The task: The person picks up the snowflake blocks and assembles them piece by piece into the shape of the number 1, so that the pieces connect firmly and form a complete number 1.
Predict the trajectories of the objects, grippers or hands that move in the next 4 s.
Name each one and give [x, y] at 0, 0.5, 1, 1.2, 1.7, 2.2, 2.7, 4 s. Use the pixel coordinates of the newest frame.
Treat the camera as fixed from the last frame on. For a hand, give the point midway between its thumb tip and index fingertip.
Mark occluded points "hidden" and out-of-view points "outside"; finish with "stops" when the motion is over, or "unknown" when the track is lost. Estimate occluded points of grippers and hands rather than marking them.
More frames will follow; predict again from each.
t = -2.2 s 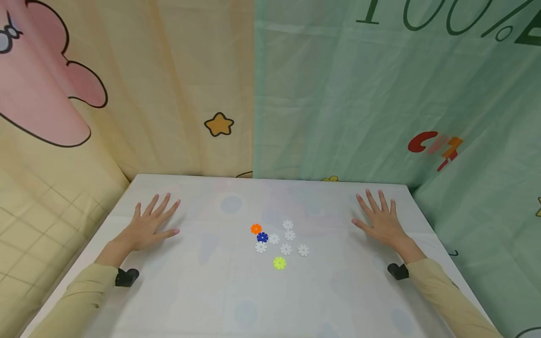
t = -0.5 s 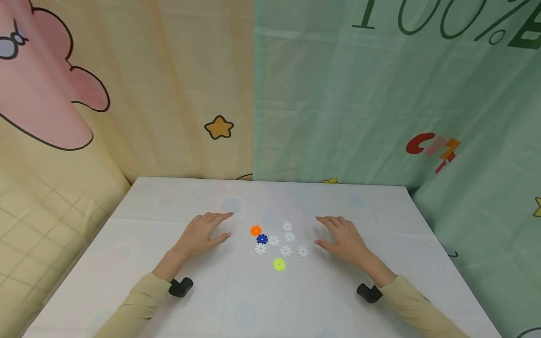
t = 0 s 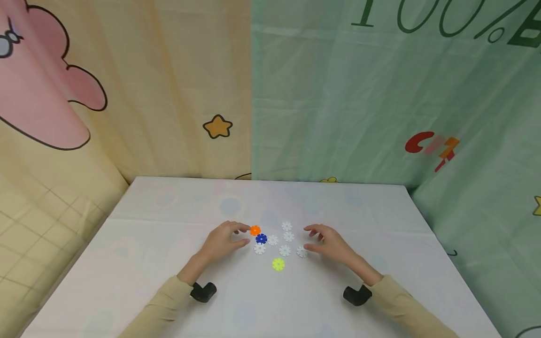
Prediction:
white snowflake block: [260, 249] [260, 248] [259, 248] [259, 247] [260, 247] [263, 238] [264, 228] [269, 225]
white snowflake block: [302, 252] [301, 251] [301, 250] [302, 250] [298, 248] [295, 236] [290, 222] [278, 220]
left hand: [248, 237] [257, 250] [259, 250] [259, 251] [260, 249] [262, 240] [262, 228] [266, 222]
right hand: [303, 241] [300, 253] [300, 254] [300, 254] [296, 248] [292, 237] [288, 221] [278, 220]

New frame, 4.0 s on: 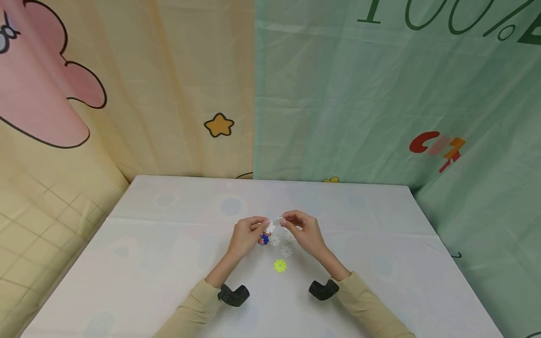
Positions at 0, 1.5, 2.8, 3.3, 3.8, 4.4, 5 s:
white snowflake block: [270, 226] [274, 228] [258, 228] [257, 227] [259, 227] [262, 229] hidden
white snowflake block: [280, 221] [280, 223] [261, 225] [260, 224] [262, 224] [265, 226] [272, 227]
white snowflake block: [287, 252] [287, 252] [287, 252] [287, 252] [287, 251] [286, 238] [286, 219]
right hand: [280, 221] [280, 225] [288, 230] [284, 250] [283, 254] [283, 236] [283, 216]

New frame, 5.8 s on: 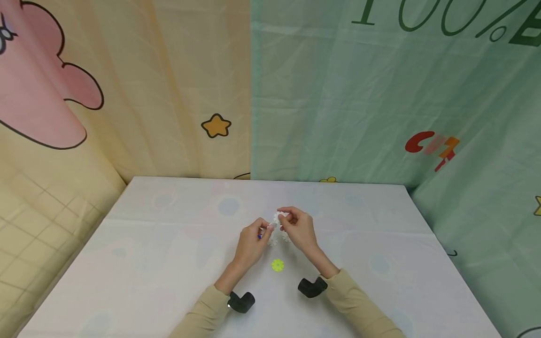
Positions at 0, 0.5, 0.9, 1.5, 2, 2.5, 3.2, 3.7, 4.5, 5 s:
white snowflake block: hidden hidden hidden hidden [250, 235] [244, 234] [235, 234] [240, 236] hidden hidden
white snowflake block: [271, 226] [271, 226] [271, 226] hidden hidden hidden [240, 230] [246, 232] hidden hidden
white snowflake block: [279, 218] [279, 219] [276, 221] [275, 224] [268, 225] [251, 230] [247, 227] [253, 229] [269, 227] [274, 223]
yellow snowflake block: [277, 266] [277, 266] [277, 266] [277, 266] [277, 266] [277, 266] [277, 263] [278, 260] [284, 218] [283, 209]
left hand: [271, 230] [270, 229] [270, 229] [267, 232] [263, 228] [257, 229] [247, 229] [251, 232] [268, 228] [274, 225]
right hand: [276, 215] [275, 216] [274, 217] [272, 222] [270, 222] [270, 233] [271, 266] [273, 260] [280, 216] [279, 206]

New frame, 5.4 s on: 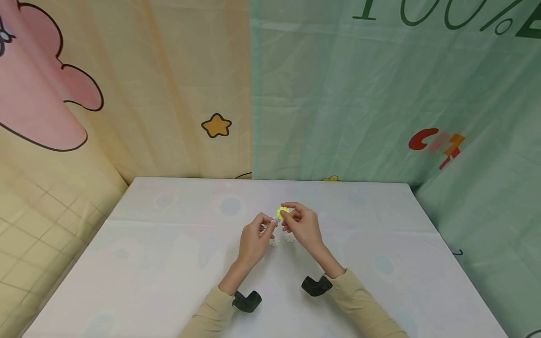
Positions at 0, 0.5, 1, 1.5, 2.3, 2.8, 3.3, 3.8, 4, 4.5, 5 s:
white snowflake block: [276, 222] [275, 221] [266, 225] [258, 228] hidden hidden hidden hidden hidden hidden hidden
yellow snowflake block: [283, 213] [281, 214] [278, 220] [266, 224] [259, 218] [261, 220] [266, 226] [270, 227] [272, 225] stops
white snowflake block: [289, 237] [289, 237] [289, 237] [289, 237] [289, 237] [289, 237] [288, 239] [285, 223] [282, 218] stops
left hand: [274, 224] [274, 224] [273, 223] [264, 227] [258, 221] [259, 225] [264, 229] [269, 230] [271, 229] stops
right hand: [279, 210] [277, 211] [279, 214] [291, 215] [288, 233] [286, 241] [286, 237] [282, 220] [279, 214] stops

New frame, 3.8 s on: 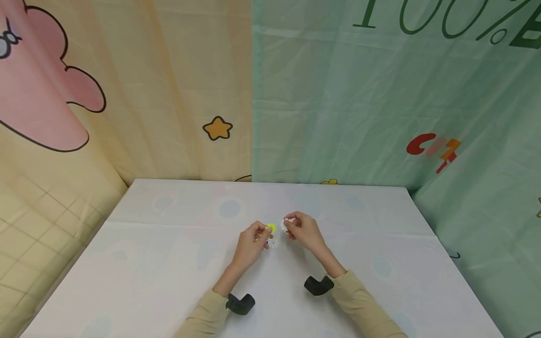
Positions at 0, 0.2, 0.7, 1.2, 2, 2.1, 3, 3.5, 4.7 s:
white snowflake block: [286, 224] [283, 219] [280, 218] [280, 219] [278, 220] [277, 219] [272, 221] [270, 220] [265, 221]

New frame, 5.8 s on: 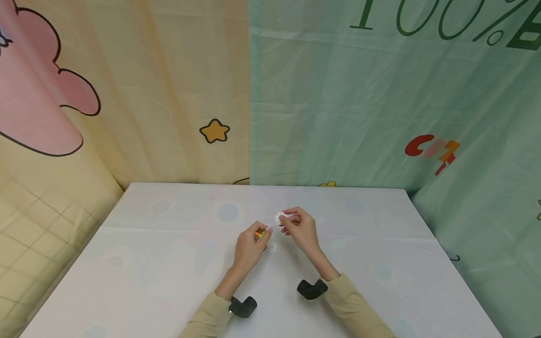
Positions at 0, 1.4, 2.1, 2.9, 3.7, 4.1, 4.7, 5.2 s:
yellow snowflake block: [260, 234] [261, 235] [257, 236] [244, 236] [244, 234] [243, 235] hidden hidden
white snowflake block: [269, 229] [270, 230] [262, 228] [248, 228] [249, 228] hidden hidden hidden
white snowflake block: [281, 219] [276, 222] [270, 225] [254, 224] [255, 222] stops
left hand: [269, 232] [269, 232] [267, 229] [254, 226] [256, 223] stops
right hand: [279, 216] [274, 221] [272, 218] [273, 234] [267, 248] [268, 249] [271, 249] [273, 236]

